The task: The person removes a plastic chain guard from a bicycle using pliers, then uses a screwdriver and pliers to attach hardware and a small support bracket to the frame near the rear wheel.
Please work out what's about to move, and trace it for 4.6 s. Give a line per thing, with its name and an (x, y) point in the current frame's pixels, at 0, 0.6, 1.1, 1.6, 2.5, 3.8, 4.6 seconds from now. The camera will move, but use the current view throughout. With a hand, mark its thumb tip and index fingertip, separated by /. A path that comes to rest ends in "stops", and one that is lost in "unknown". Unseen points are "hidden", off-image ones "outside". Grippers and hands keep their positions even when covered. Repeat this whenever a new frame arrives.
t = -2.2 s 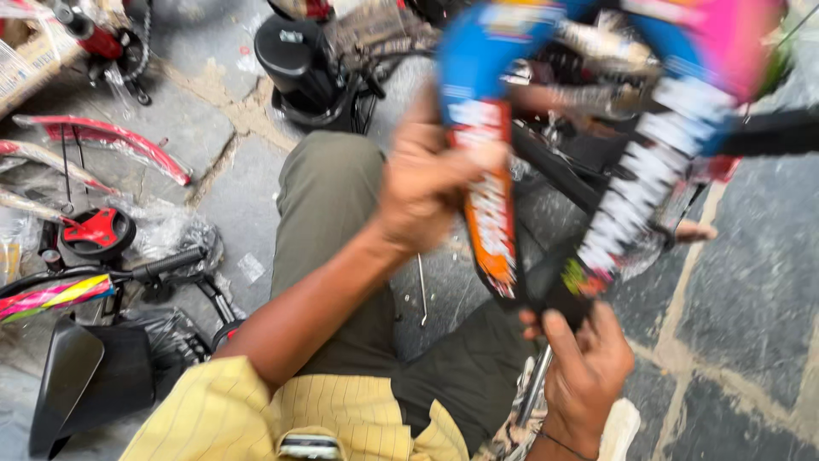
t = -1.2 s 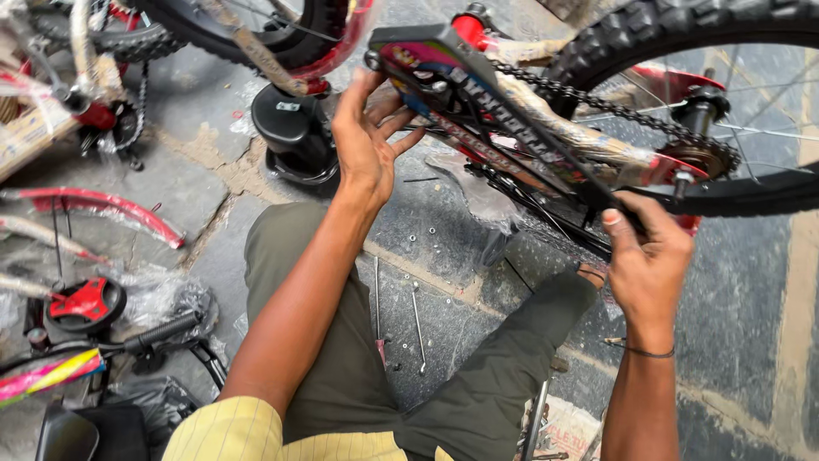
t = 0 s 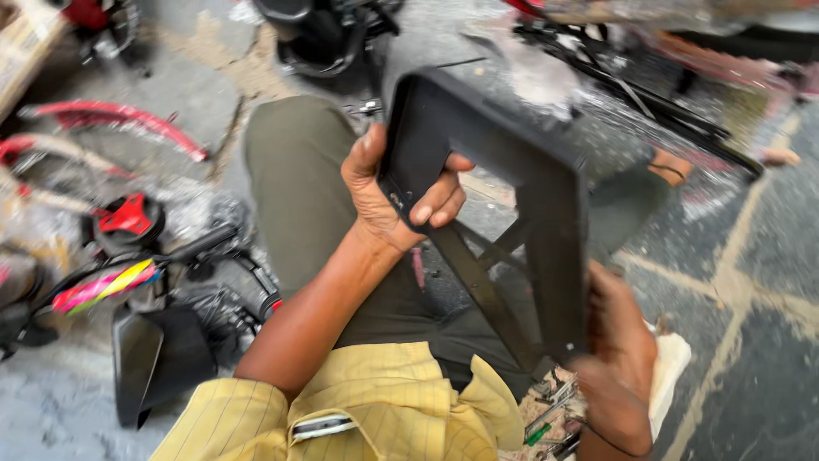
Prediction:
black plastic chain guard with colorful decals: (499, 211) (729, 388) (726, 427) (645, 322) (582, 311) (479, 245) (501, 308)
long screwdriver with pink handle: (417, 262) (417, 262) (450, 267) (474, 270) (573, 246) (290, 209) hidden
thin bent metal socket wrench: (436, 228) (436, 228) (464, 211) (551, 255) stops
left hand: (360, 124)/(434, 143) (462, 214)/(446, 218) (465, 230)/(459, 222) (434, 268)/(423, 253) (523, 248)/(526, 232) (280, 191)/(293, 194) (310, 210)/(306, 214)
right hand: (578, 343)/(581, 262) outside/(788, 440) outside (615, 325)/(626, 320) (567, 305)/(570, 298) (460, 285)/(476, 284) (487, 285)/(517, 277)

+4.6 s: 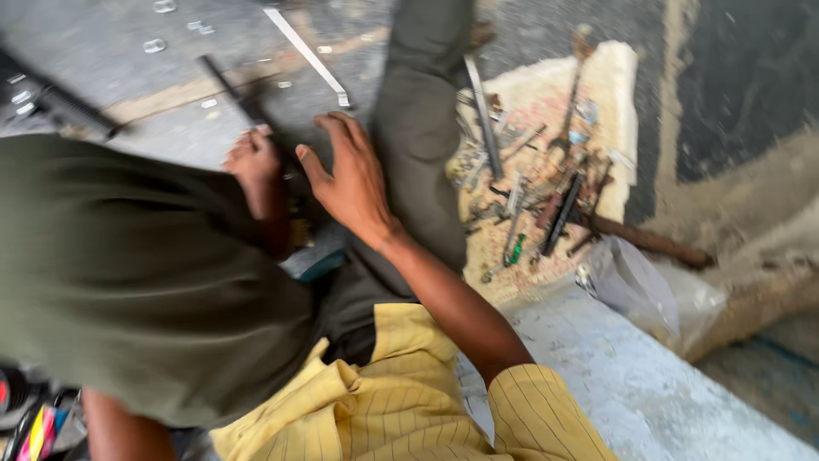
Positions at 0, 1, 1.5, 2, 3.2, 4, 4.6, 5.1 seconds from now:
long screwdriver with pink handle: hidden (119, 146) (269, 103) (300, 103) stops
pliers with pink handles: hidden hidden hidden (570, 182) (423, 174) (344, 116) (390, 109) (388, 111)
left hand: (67, 217)/(78, 222) (209, 116)/(197, 116) (284, 107)/(276, 96) (309, 119)/(298, 99) (319, 119)/(304, 109) (315, 126)/(304, 111) (311, 113)/(294, 102) (313, 117)/(300, 108)
right hand: (309, 151)/(331, 118) (443, 258)/(451, 259) (461, 258)/(459, 260) (567, 197)/(564, 174) (412, 225)/(432, 196) (372, 156)/(356, 96) (380, 166)/(404, 106) (377, 164)/(406, 103)

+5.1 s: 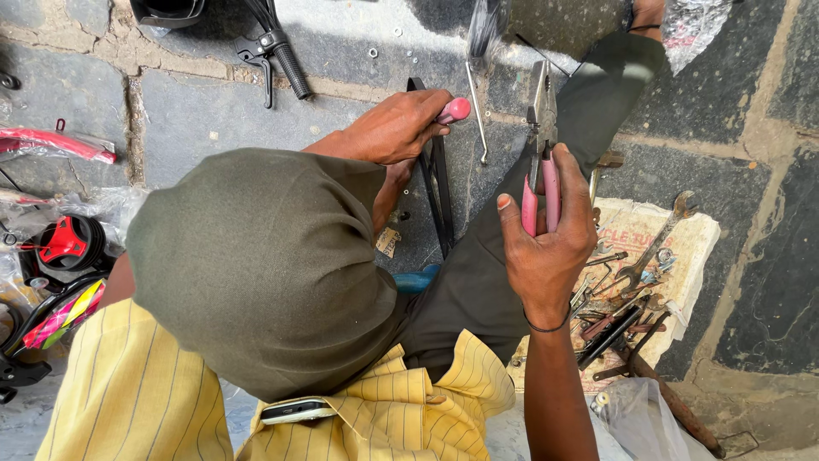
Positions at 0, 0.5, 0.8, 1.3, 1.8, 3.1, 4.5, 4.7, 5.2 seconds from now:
pliers with pink handles: (540, 151) (563, 138) (468, 139) (512, 193) (511, 189) (559, 129) (536, 200) (531, 200) (523, 193)
left hand: (450, 130)/(440, 118) (449, 131)/(441, 115) (446, 135)/(442, 118) (441, 123)/(431, 103) (442, 122)/(433, 107) (443, 127)/(435, 110) (434, 124)/(425, 108) (436, 122)/(427, 108) (440, 123)/(432, 108)
right hand: (505, 196)/(563, 150) (513, 192)/(581, 151) (473, 187)/(487, 132) (476, 215)/(525, 192) (475, 213)/(526, 188) (509, 175)/(580, 132) (494, 219)/(540, 206) (490, 221)/(536, 206) (483, 217)/(532, 199)

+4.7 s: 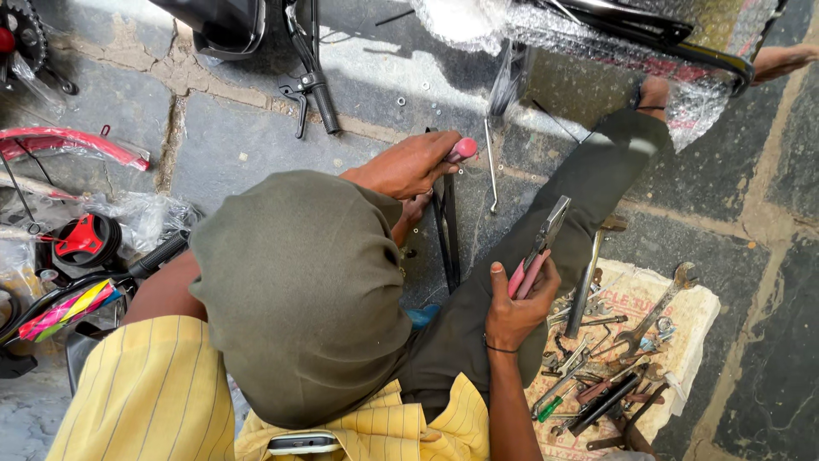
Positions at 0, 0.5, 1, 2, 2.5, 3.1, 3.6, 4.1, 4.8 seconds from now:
long screwdriver with pink handle: (459, 151) (459, 149) (457, 162) (445, 144) (446, 140) (445, 145) (447, 144) (448, 140) (454, 137)
pliers with pink handles: (539, 247) (531, 240) (512, 223) (565, 220) (554, 220) (554, 222) (543, 220) (539, 221) (548, 175)
right hand: (497, 264)/(543, 254) (492, 259)/(540, 247) (478, 249)/(527, 225) (509, 238)/(545, 236) (503, 244)/(539, 238) (504, 245)/(539, 240) (495, 244)/(529, 241) (493, 245)/(527, 241) (501, 215)/(549, 192)

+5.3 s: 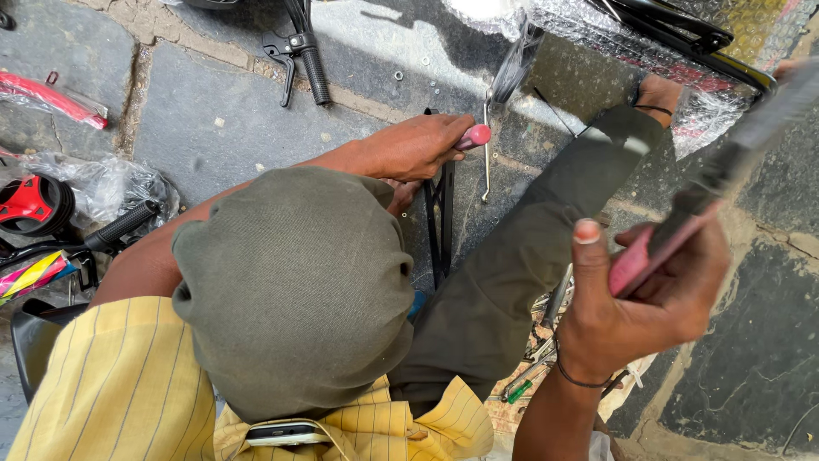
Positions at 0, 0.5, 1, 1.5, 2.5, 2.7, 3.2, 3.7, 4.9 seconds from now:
long screwdriver with pink handle: (471, 137) (470, 143) (473, 138) (472, 142) (452, 137) (449, 129) (474, 141) (474, 142) (457, 147)
pliers with pink handles: (697, 199) (602, 162) (582, 167) (574, 169) (549, 202) (560, 203) (553, 207) (552, 208) (491, 171)
left hand: (461, 159)/(468, 139) (462, 159)/(461, 143) (465, 159)/(465, 145) (466, 164)/(467, 150) (454, 160)/(450, 153) (450, 146)/(443, 138) (465, 158)/(472, 141) (466, 161)/(472, 142) (460, 150)/(455, 146)
right hand: (575, 213)/(668, 201) (557, 200)/(603, 181) (543, 208)/(595, 176) (535, 204)/(592, 171) (504, 229)/(538, 217) (512, 229)/(546, 218) (510, 229)/(545, 218) (508, 230)/(543, 220) (487, 210)/(517, 167)

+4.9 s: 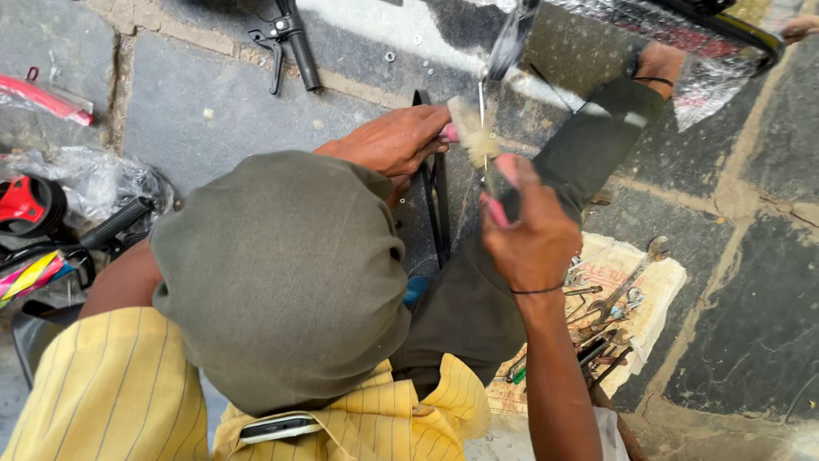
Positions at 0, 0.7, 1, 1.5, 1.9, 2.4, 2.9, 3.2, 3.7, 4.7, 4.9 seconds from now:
long screwdriver with pink handle: (448, 133) (451, 125) (454, 125) (456, 115) (454, 120) (449, 120) (444, 110) (445, 116) (424, 89) (316, 150) (316, 150)
pliers with pink handles: (485, 160) (538, 157) (601, 153) (589, 131) (574, 141) (486, 136) (550, 127) (544, 133) (522, 141) hidden hidden
left hand: (451, 136)/(446, 133) (452, 143)/(446, 126) (448, 142)/(447, 126) (450, 135)/(450, 117) (452, 132)/(449, 121) (451, 139)/(453, 120) (442, 123)/(434, 120) (446, 134)/(440, 121) (433, 101)/(427, 89) (387, 88)/(391, 81) (374, 98)/(375, 82)
right hand: (481, 201)/(513, 156) (505, 196)/(559, 165) (530, 194)/(600, 170) (538, 175)/(606, 149) (531, 184)/(596, 150) (486, 185)/(523, 134) (517, 176)/(573, 141) (512, 175)/(569, 145) (490, 183)/(523, 147) (517, 309)/(535, 316) (505, 299)/(514, 301)

